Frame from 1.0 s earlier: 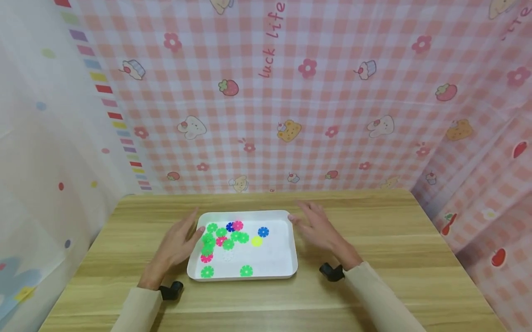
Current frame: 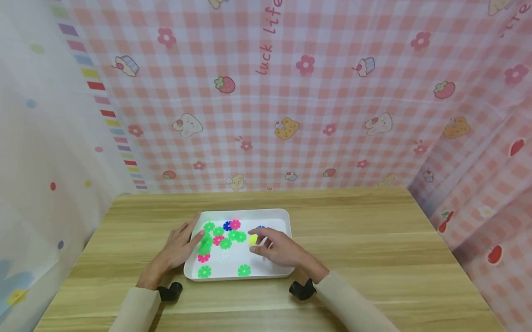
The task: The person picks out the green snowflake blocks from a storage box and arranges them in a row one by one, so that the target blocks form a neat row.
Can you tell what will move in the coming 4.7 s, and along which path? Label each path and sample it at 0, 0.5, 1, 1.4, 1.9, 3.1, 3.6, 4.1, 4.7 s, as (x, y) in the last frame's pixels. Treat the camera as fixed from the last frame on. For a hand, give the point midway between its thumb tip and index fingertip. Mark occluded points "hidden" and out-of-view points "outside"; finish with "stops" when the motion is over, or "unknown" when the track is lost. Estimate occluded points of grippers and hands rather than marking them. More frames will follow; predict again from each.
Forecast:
green snowflake block: (244, 270) (244, 270) (244, 270) (244, 270) (244, 269) (248, 265) (248, 263) (266, 242) (301, 230)
right hand: (249, 239) (242, 254) (242, 260) (242, 264) (243, 264) (247, 260) (247, 258) (264, 239) (297, 224)

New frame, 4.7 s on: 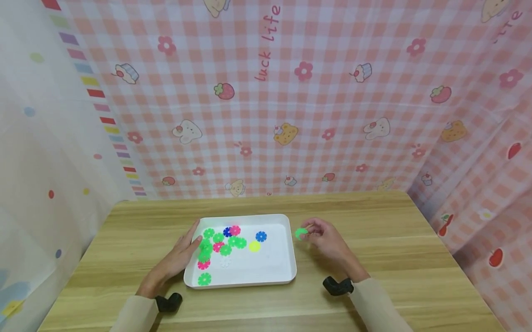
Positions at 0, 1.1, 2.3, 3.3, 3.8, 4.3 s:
right hand: (298, 229) (302, 232) (265, 221) (239, 237) stops

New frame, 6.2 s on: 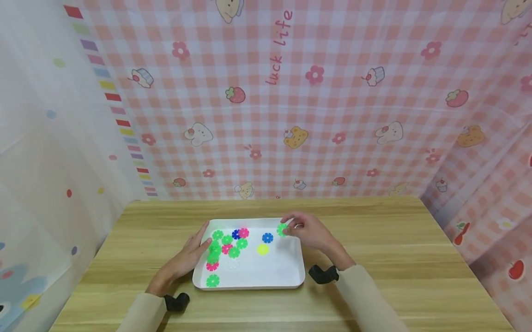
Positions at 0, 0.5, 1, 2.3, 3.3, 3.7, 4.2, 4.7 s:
green snowflake block: (283, 230) (313, 229) (327, 236) (327, 242) stops
right hand: (280, 225) (309, 225) (323, 230) (326, 235) (292, 216) (264, 219) (248, 231) (243, 239)

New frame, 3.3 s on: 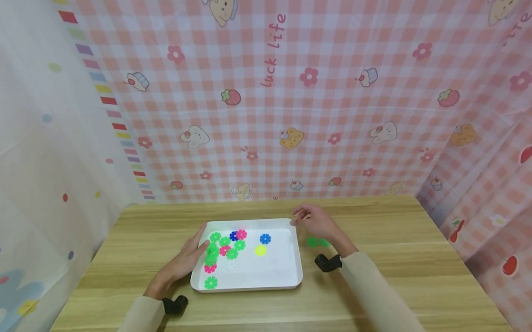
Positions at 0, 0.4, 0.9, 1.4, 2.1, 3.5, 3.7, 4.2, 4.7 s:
green snowflake block: (239, 245) (239, 245) (239, 245) (239, 245) (240, 244) (248, 240) (252, 238) (269, 230) (292, 230)
right hand: (289, 217) (262, 220) (246, 232) (241, 241) (239, 243) (246, 235) (251, 233) (267, 227) (289, 225)

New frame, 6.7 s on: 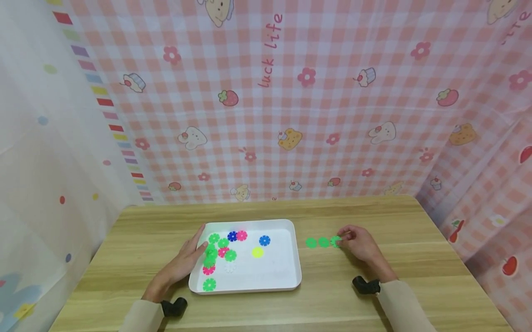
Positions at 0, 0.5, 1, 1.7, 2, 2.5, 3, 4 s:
right hand: (332, 235) (332, 236) (325, 227) (282, 216) (261, 222) (235, 239) (230, 248) (229, 250)

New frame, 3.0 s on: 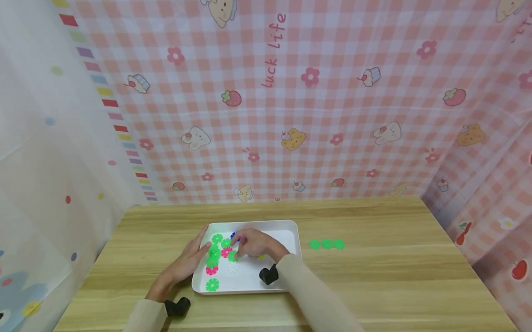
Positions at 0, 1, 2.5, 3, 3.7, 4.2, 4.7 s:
green snowflake block: (233, 256) (234, 253) (249, 243) (262, 234) (291, 225) (321, 225) (341, 232)
right hand: (233, 248) (232, 251) (247, 236) (260, 228) (288, 220) (317, 220) (337, 226)

